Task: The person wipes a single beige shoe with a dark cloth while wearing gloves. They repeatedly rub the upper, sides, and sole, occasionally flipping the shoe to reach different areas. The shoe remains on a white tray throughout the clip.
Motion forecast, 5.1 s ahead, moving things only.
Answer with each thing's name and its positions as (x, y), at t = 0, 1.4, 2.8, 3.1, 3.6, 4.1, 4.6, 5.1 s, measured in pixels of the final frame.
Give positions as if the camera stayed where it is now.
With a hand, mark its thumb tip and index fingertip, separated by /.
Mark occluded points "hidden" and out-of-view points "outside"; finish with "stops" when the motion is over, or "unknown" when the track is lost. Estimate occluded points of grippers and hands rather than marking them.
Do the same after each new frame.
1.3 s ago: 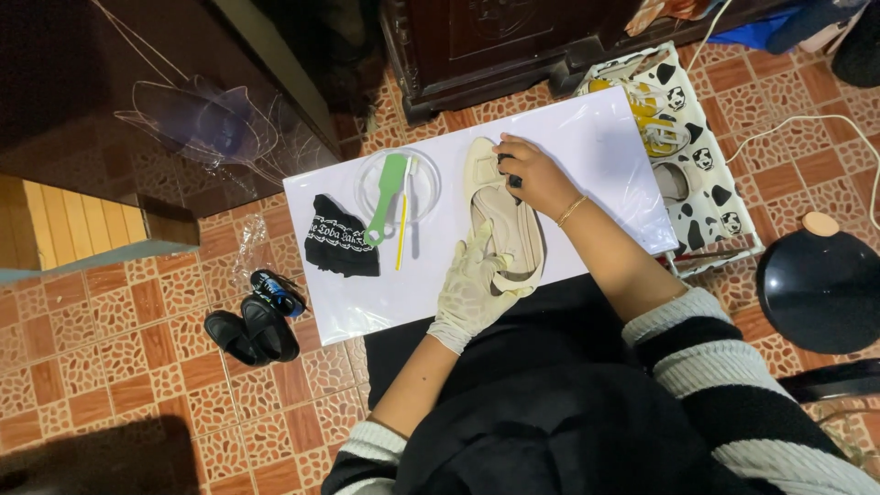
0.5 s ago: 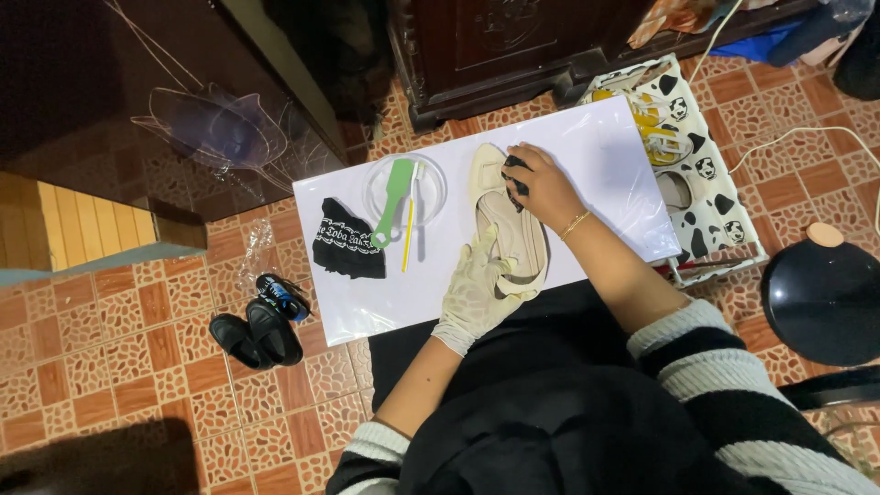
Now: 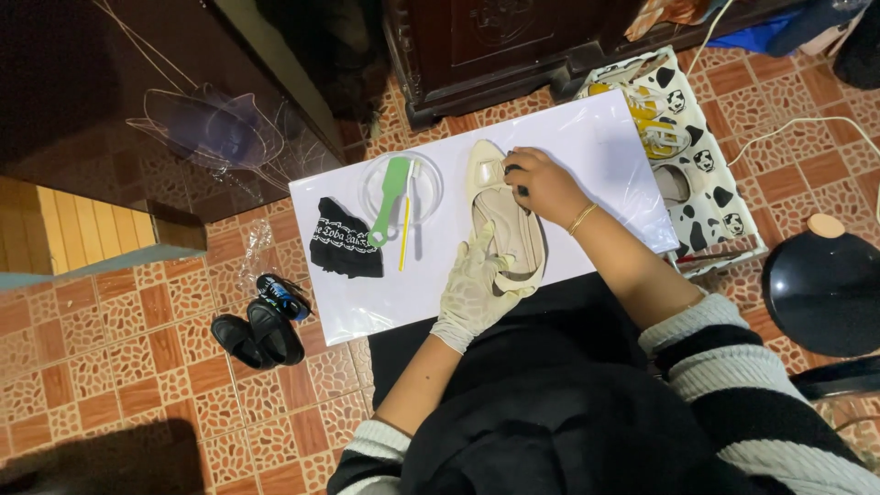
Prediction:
dark floral cloth: (518, 180) (518, 176) (508, 175) (516, 164) (509, 179) (507, 164) (468, 160) (493, 141)
left hand: (525, 296)/(510, 261) (524, 298)/(504, 239) (524, 301)/(507, 263) (526, 301)/(506, 255) (523, 296)/(506, 264) (527, 300)/(490, 229) stops
right hand: (513, 188)/(508, 181) (511, 179)/(505, 174) (505, 173)/(503, 170) (508, 157)/(511, 152) (504, 178)/(503, 169) (500, 157)/(507, 152) (466, 165)/(464, 159) (487, 139)/(485, 107)

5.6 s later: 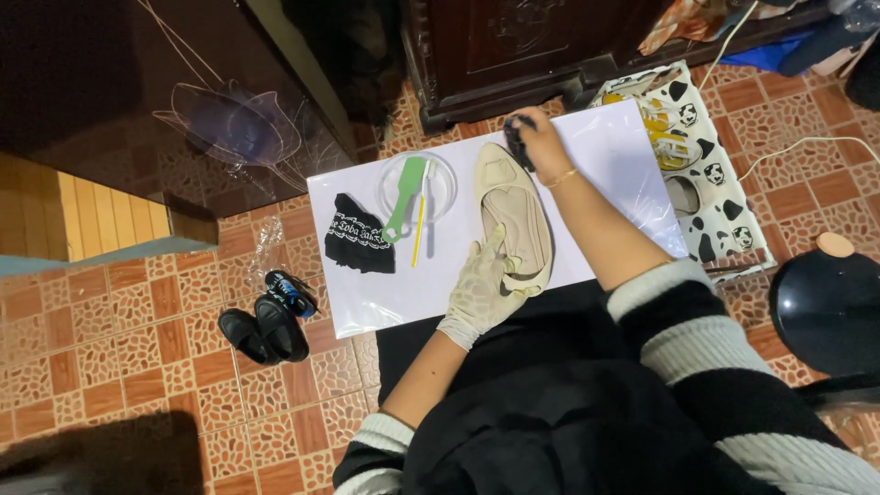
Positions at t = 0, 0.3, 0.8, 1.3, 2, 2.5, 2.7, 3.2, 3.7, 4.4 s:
dark floral cloth: (518, 140) (494, 171) (520, 149) (516, 155) (518, 165) (515, 171) (511, 167) (485, 155) (564, 211) (551, 241)
left hand: (526, 294)/(500, 226) (524, 295)/(513, 254) (528, 293)/(513, 258) (522, 295)/(498, 227) (525, 296)/(515, 263) (529, 299)/(515, 266) (531, 296)/(515, 264) (528, 296)/(503, 237) (539, 298)/(485, 221) (477, 225)/(452, 211)
right hand: (516, 122)/(509, 114) (498, 184)/(483, 165) (512, 137)/(509, 127) (506, 146)/(509, 136) (509, 166)/(507, 148) (510, 177)/(507, 155) (509, 172)/(503, 159) (481, 159)/(477, 140) (561, 195)/(563, 176) (540, 241)/(555, 207)

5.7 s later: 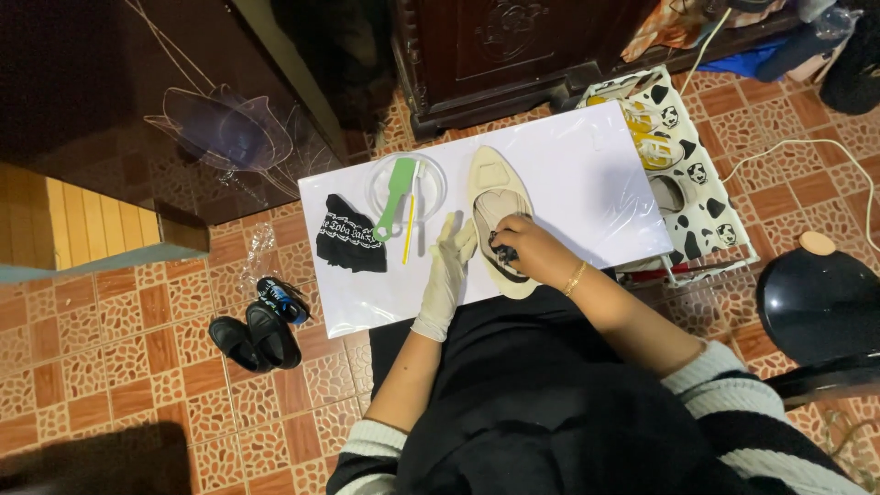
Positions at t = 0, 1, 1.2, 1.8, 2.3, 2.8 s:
dark floral cloth: (506, 247) (510, 224) (474, 254) (480, 264) (326, 229) (338, 229)
left hand: (424, 247)/(449, 215) (504, 262)/(495, 225) (493, 264)/(438, 211) (470, 262)/(458, 250) (297, 225)/(295, 229) (318, 247)/(271, 237)
right hand: (514, 262)/(496, 246) (517, 208)/(511, 183) (490, 233)/(481, 221) (493, 256)/(489, 225) (514, 255)/(514, 243) (541, 254)/(533, 230)

